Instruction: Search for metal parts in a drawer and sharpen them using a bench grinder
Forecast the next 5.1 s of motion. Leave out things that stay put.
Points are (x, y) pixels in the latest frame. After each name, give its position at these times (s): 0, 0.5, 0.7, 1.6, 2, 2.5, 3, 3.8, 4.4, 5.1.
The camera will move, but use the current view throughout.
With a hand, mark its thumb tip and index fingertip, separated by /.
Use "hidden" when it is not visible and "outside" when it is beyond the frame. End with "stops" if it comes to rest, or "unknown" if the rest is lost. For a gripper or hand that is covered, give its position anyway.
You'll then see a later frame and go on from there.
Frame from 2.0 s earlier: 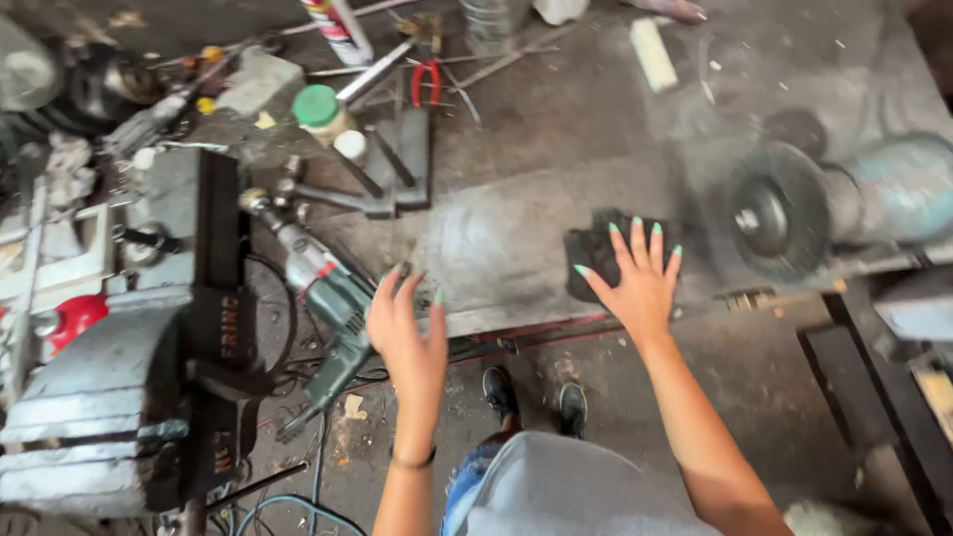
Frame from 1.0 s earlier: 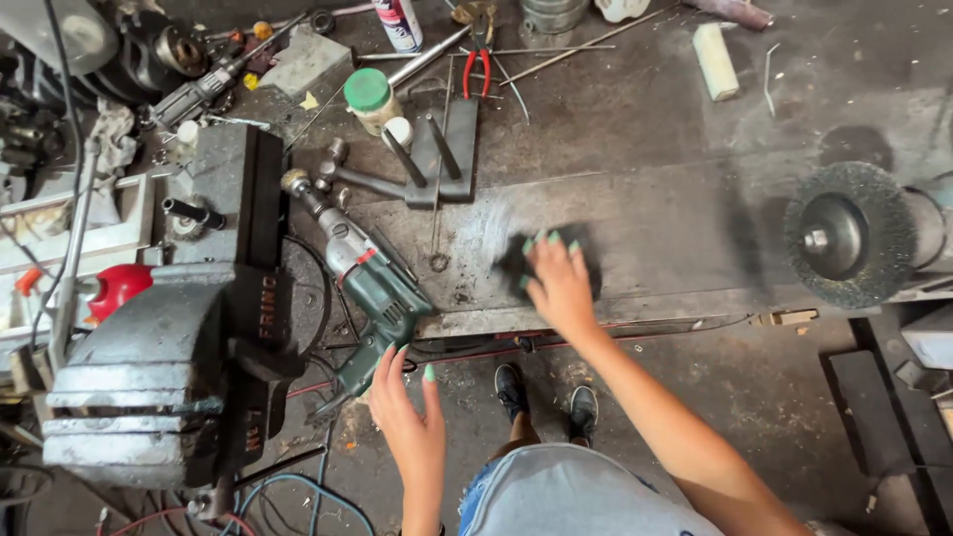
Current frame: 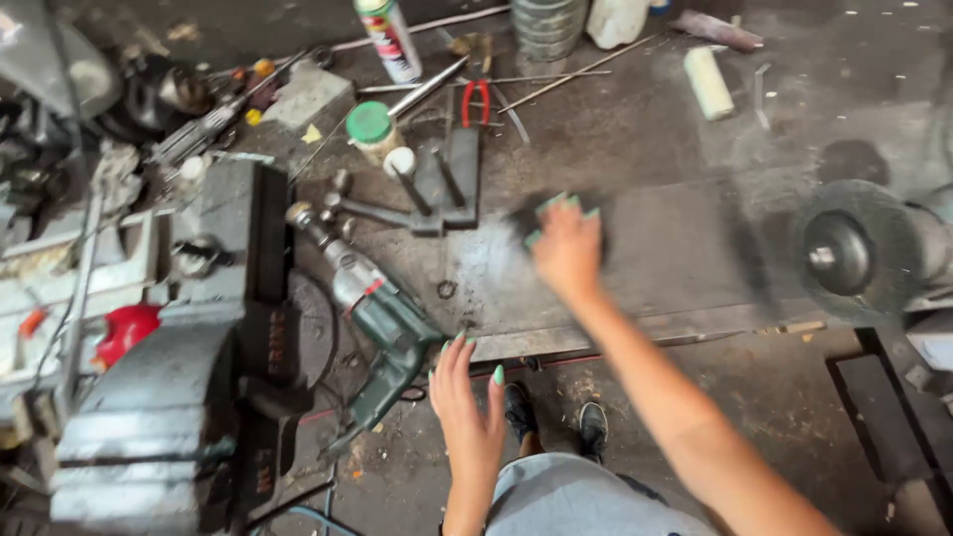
black rag: (554, 228) (715, 298) (774, 307) (799, 143) (810, 68) (794, 182) (811, 93) (658, 127) (579, 141) (686, 88)
cream rectangular block: (707, 83) (707, 83) (707, 83) (707, 83) (707, 83) (696, 82) (682, 80) (597, 90) (502, 104) (500, 104)
short bent metal wire: (759, 95) (759, 95) (759, 95) (759, 95) (759, 95) hidden hidden (644, 81) (590, 101) (590, 101)
left hand: (494, 376)/(474, 346) (563, 354)/(547, 322) (590, 372)/(573, 338) (680, 204)/(680, 175) (779, 104)/(766, 78) (779, 115)/(767, 88) (713, 109)/(714, 77) (592, 119)/(605, 94) (525, 121)/(523, 116) (527, 126)/(520, 105)
right hand: (538, 239)/(546, 220) (729, 317)/(726, 287) (798, 312)/(807, 294) unknown

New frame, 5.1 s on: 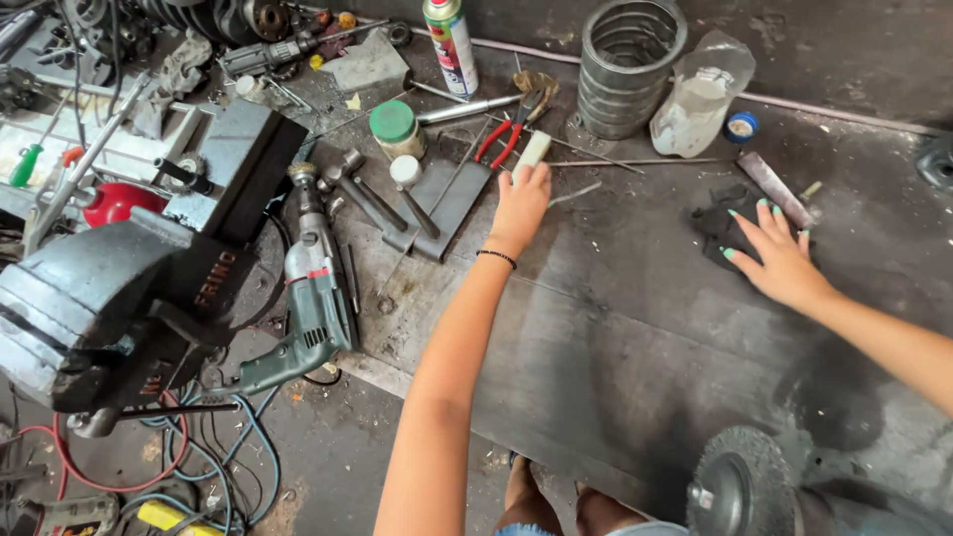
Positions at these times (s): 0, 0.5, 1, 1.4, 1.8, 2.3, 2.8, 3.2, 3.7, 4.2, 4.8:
black rag: (737, 228) (585, 235) (655, 195) (823, 195) (823, 195) hidden hidden hidden hidden hidden hidden
left hand: (542, 192)/(546, 169) (451, 142)/(452, 140) (525, 191)/(516, 163) (590, 263)/(596, 208) (565, 450)/(544, 399) outside outside outside outside unknown
right hand: (730, 253)/(735, 215) (559, 229)/(562, 190) (675, 176)/(660, 165) (811, 184)/(832, 114) (692, 419)/(642, 351) outside outside outside outside outside unknown

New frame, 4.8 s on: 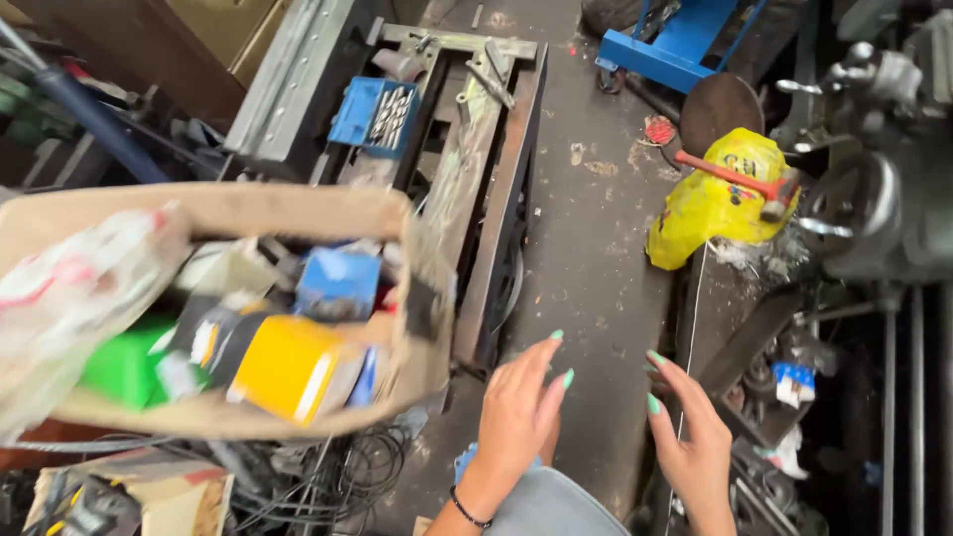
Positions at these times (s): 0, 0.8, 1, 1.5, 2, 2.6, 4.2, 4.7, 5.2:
left hand: (563, 378)/(560, 341) outside outside outside outside outside outside outside outside
right hand: (655, 398)/(655, 363) outside outside outside outside outside outside outside unknown

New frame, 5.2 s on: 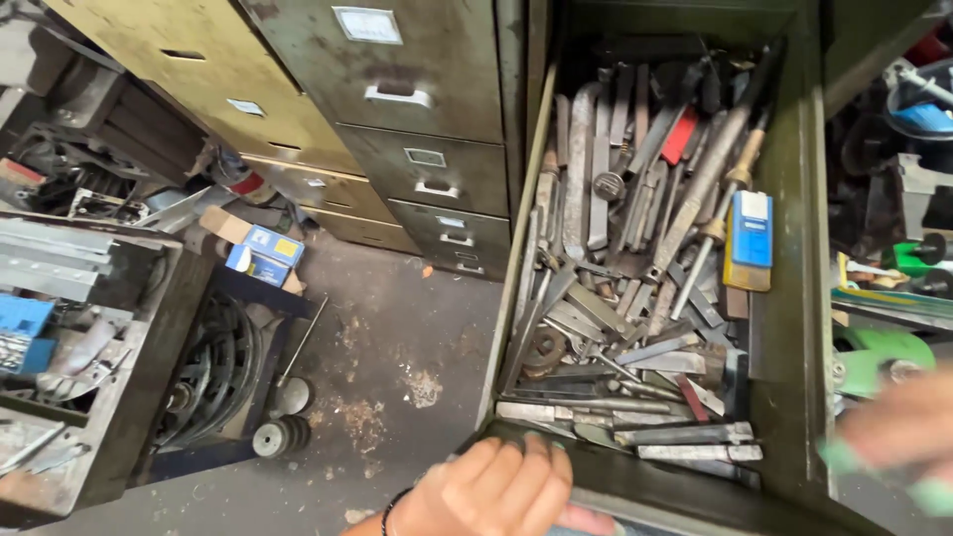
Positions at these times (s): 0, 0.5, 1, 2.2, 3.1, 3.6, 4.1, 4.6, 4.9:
mottled silver tool bit with a pointed tip: hidden hidden hidden hidden (648, 314) (579, 265) stops
left hand: (613, 533)/(555, 459) (505, 296)/(534, 309) (584, 255)/(594, 248) (621, 277)/(634, 259) (648, 323)/(684, 302) (587, 267)/(604, 266) (586, 262)/(606, 270) (573, 260)/(590, 267) (580, 258)/(596, 270)

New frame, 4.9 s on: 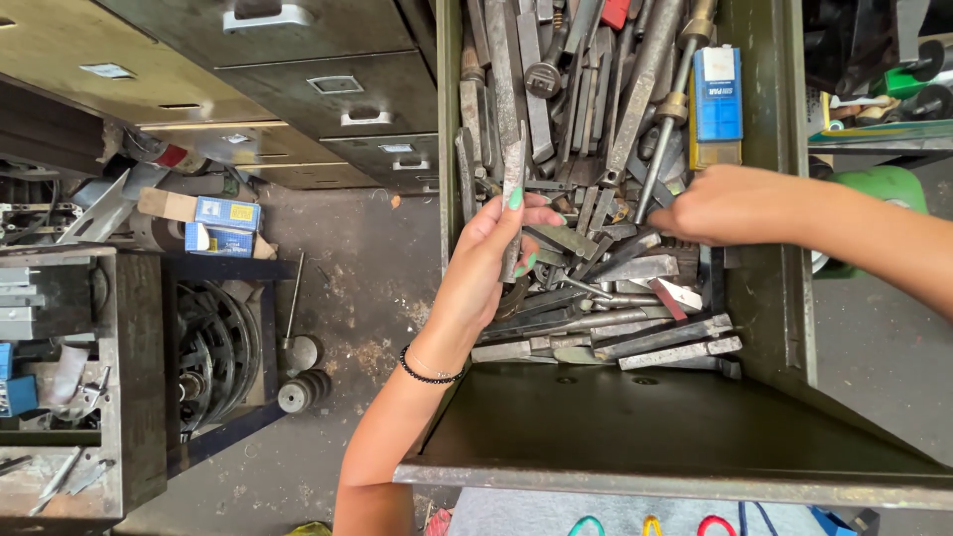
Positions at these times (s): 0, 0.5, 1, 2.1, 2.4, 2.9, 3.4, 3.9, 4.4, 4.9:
mottled silver tool bit with a pointed tip: (512, 205) (519, 211) (518, 212) (480, 198) (483, 191) (467, 195) (475, 193) (455, 189) (468, 164) (483, 201)
short dark steel bar: hidden (652, 197) (619, 212) (628, 314) stops
long square steel tool bar: hidden hidden hidden hidden hidden (649, 264) (663, 189) (679, 110) (685, 125) (685, 125)
left hand: (518, 199)/(543, 203) (524, 204)/(549, 207) (523, 203)/(550, 211) (474, 188)/(513, 180) (434, 181)/(507, 172) (469, 184)/(491, 181) (476, 179)/(500, 179) (440, 179)/(480, 168) (453, 155)/(500, 131) (470, 189)/(516, 169)
right hand: (694, 228)/(683, 224) (707, 174)/(669, 177) (682, 185)/(661, 176) (560, 243)/(586, 230) (563, 251)/(591, 231) (670, 258)/(673, 283) unknown

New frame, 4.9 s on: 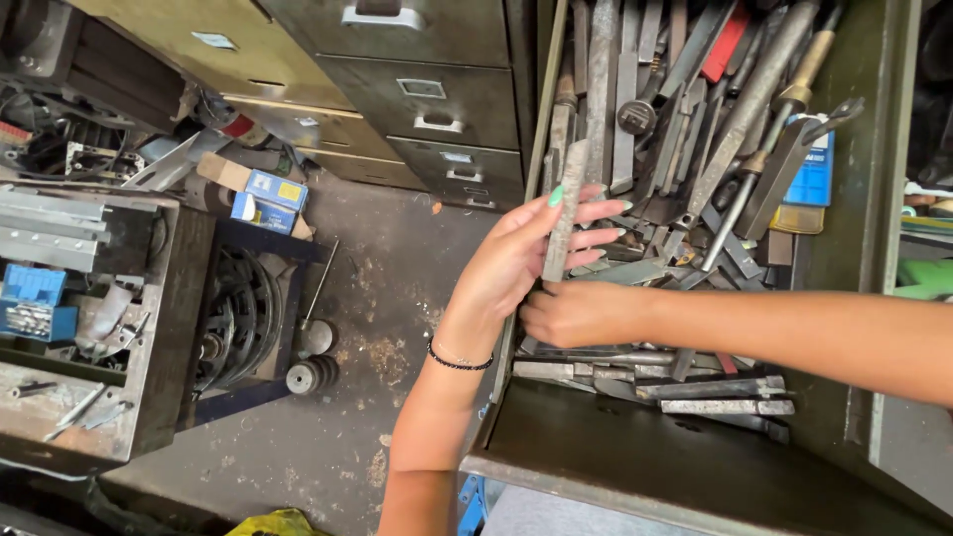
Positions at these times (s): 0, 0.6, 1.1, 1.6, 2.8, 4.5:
dark square tool bit with a thin tip: hidden (747, 274) (736, 288) (725, 264) stops
right hand: (545, 324)/(543, 322) (766, 281)/(759, 254) (734, 274)/(776, 277) (563, 332)/(562, 310) (605, 333)/(588, 316) unknown

